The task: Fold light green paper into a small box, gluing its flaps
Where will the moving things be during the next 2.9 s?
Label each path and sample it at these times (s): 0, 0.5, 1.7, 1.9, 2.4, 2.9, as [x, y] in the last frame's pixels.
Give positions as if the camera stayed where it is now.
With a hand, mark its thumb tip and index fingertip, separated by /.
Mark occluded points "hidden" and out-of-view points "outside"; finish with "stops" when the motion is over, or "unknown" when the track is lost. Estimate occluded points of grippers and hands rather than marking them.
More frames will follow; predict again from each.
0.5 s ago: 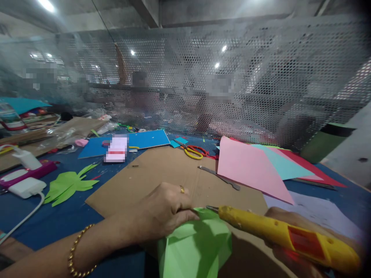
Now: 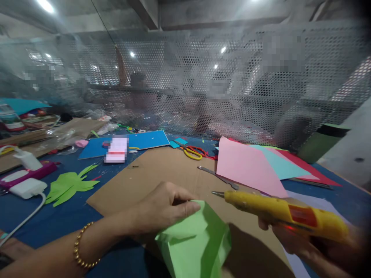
light green folded paper box: [195, 242] [192, 240] [184, 248] [181, 256] [179, 260] [184, 250]
yellow hot glue gun: hidden hidden [272, 205] [269, 205] [251, 199] [232, 193]
left hand: [201, 206]/[196, 223] [198, 200]/[198, 209] [186, 201]/[191, 196] [198, 210]/[195, 209] [184, 225]/[184, 224] [183, 201]/[171, 201]

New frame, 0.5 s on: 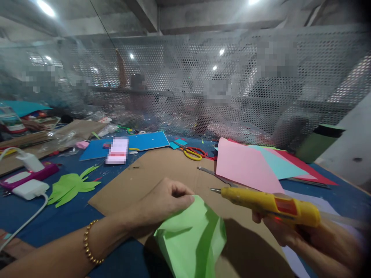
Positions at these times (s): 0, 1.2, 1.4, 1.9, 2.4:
light green folded paper box: [192, 238] [184, 247] [182, 253] [180, 258] [184, 248]
yellow hot glue gun: hidden [269, 203] [266, 204] [249, 198] [231, 192]
left hand: [198, 200]/[198, 208] [186, 200]/[191, 196] [198, 209]/[195, 208] [184, 224]/[184, 224] [183, 200]/[171, 201]

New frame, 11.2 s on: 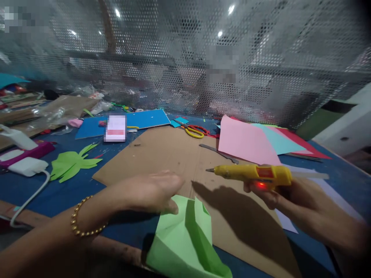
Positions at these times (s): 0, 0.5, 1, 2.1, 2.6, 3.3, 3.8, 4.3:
light green folded paper box: [184, 239] [183, 209] [188, 190] [192, 189] [185, 186] [184, 180] [185, 177] [194, 167]
yellow hot glue gun: [259, 178] [266, 176] [265, 190] [287, 207] stops
left hand: [176, 209]/[174, 198] [177, 185]/[186, 182] [183, 171]/[188, 165] [196, 195]/[205, 176] [190, 191]/[191, 191] [188, 178]/[191, 176] [188, 167]/[199, 154] [190, 160]/[195, 150]

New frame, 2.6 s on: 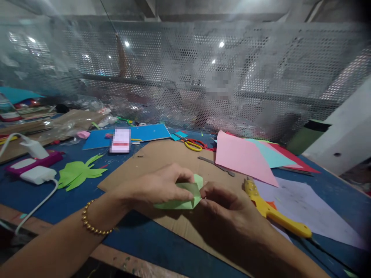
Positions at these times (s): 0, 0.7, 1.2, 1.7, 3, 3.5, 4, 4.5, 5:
light green folded paper box: [185, 195] [184, 189] [186, 186] [193, 176] [206, 174] [207, 174] [208, 177] [209, 179] [205, 178]
left hand: [190, 198]/[191, 199] [188, 186]/[191, 185] [188, 177]/[198, 165] [190, 170]/[194, 162] [199, 181]/[202, 187] [201, 180]/[200, 189] [202, 181]/[205, 185] [205, 179]/[206, 183] [203, 178]/[208, 181]
right hand: [201, 201]/[200, 202] [200, 198]/[198, 206] [196, 193]/[199, 201] unknown

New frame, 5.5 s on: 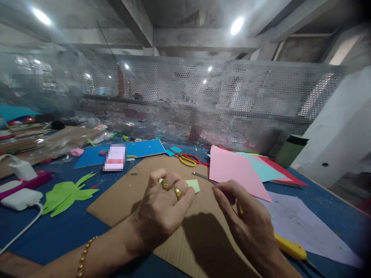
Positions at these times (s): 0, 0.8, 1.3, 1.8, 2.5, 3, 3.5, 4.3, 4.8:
light green folded paper box: [192, 186] [175, 249] [181, 262] [183, 264] [185, 258] [188, 246] [192, 255] [191, 261] [190, 262]
yellow hot glue gun: [283, 243] [283, 243] [283, 243] [283, 243] [251, 221] [252, 182] [242, 190] [227, 202] [226, 202]
left hand: [190, 197]/[196, 195] [204, 211]/[203, 180] [193, 223]/[187, 222] [192, 226]/[191, 231] [196, 224]/[193, 215] [194, 212]/[191, 206] [197, 222]/[197, 219] [197, 229]/[197, 229] [199, 228]/[198, 231]
right hand: [210, 194]/[209, 198] [197, 226]/[214, 246] [198, 228]/[208, 243] [230, 205]/[233, 214] [271, 234]/[266, 234] [234, 192]/[233, 192] unknown

